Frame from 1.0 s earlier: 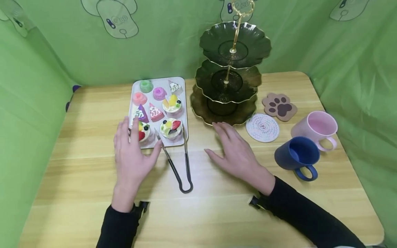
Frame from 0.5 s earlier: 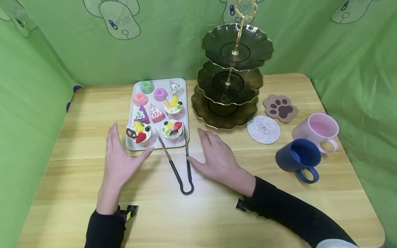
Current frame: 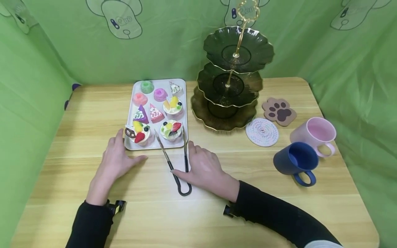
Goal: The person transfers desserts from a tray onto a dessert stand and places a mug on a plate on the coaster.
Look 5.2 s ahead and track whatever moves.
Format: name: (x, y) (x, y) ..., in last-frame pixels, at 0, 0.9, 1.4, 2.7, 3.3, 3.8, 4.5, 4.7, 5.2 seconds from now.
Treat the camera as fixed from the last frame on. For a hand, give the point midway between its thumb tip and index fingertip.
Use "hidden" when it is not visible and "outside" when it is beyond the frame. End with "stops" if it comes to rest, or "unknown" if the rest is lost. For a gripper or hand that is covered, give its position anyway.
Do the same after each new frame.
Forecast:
metal tongs with black handle: (177, 161) (180, 157) (186, 150) (195, 145) (212, 143) (235, 140) (243, 131) (246, 129) (250, 120)
cupcake with strawberry and kiwi: (171, 131) (171, 131) (171, 131) (171, 130) (188, 124) (213, 120) (227, 113) (230, 112) (238, 103)
right hand: (184, 157) (183, 161) (194, 156) (197, 146) (213, 143) (235, 141) (245, 136) (247, 133) (252, 123)

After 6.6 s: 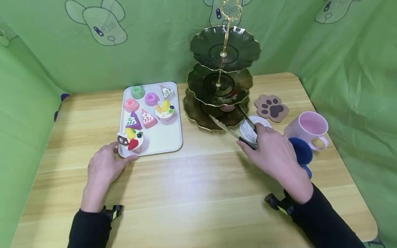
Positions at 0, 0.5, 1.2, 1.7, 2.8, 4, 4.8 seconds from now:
metal tongs with black handle: (247, 132) (215, 137) (191, 129) (186, 128) (199, 131) (226, 128) (224, 122)
cupcake with orange slices and blueberry: (165, 111) (165, 111) (165, 111) (165, 112) (174, 110) (205, 107) (206, 102)
right hand: (247, 138) (216, 135) (194, 135) (189, 133) (202, 136) (228, 135) (227, 130)

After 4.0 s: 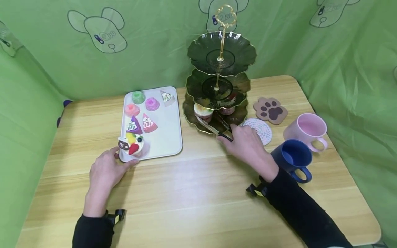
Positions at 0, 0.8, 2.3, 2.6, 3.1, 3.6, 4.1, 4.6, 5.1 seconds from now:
metal tongs with black handle: (225, 130) (222, 125) (191, 155) (174, 158) (161, 157) (159, 155) (172, 153) (210, 147) (236, 141)
cupcake with strawberry and chocolate tag: (133, 145) (133, 145) (133, 145) (133, 145) (133, 145) (133, 146) (144, 141) (183, 129) (212, 122)
right hand: (226, 137) (226, 132) (194, 159) (178, 162) (166, 162) (164, 160) (175, 156) (211, 147) (236, 144)

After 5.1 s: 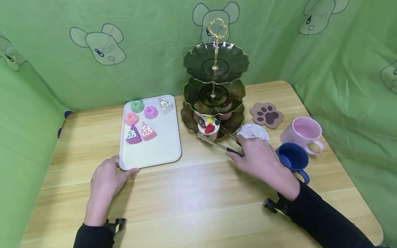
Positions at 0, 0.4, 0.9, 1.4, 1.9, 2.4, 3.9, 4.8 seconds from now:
metal tongs with black handle: (233, 145) (238, 139) (236, 136) (235, 133) (246, 141) (228, 147) (166, 142) (192, 140)
cupcake with strawberry and chocolate tag: (208, 127) (217, 123) stops
pink triangular cake slice: (148, 132) (148, 132) (148, 132) (148, 132) (148, 132) (148, 132) (149, 130) (166, 123)
right hand: (233, 148) (240, 145) (238, 142) (238, 140) (247, 149) (227, 153) (170, 146) (194, 141)

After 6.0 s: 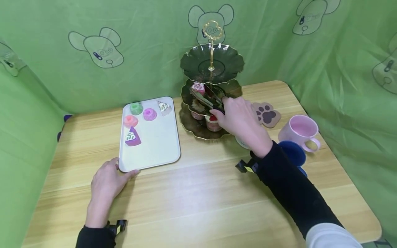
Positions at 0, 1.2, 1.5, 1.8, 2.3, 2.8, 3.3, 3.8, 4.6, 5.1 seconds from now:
metal tongs with black handle: (217, 103) (215, 125) (194, 135) (182, 129) (175, 121) (172, 119) (171, 117) (174, 119) (200, 123) (239, 123)
grey-white triangular cake slice: (164, 107) (164, 107) (164, 107) (164, 107) (164, 107) (163, 107) (162, 108) (163, 109) (177, 104) (213, 103)
right hand: (221, 113) (217, 131) (198, 136) (187, 135) (180, 128) (176, 126) (175, 125) (178, 128) (202, 127) (242, 129)

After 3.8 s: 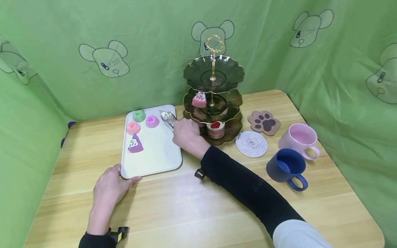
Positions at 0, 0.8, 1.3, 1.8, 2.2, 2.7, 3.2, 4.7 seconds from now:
metal tongs with black handle: (177, 125) (202, 130) (240, 130) (253, 113) (244, 106) (238, 105) (236, 105) (188, 149)
grey-white triangular cake slice: (166, 116) (181, 111) (216, 110) (232, 98) (229, 96) (220, 96) stops
right hand: (181, 134) (204, 133) (242, 136) (256, 122) (247, 113) (240, 111) (239, 112) (190, 149)

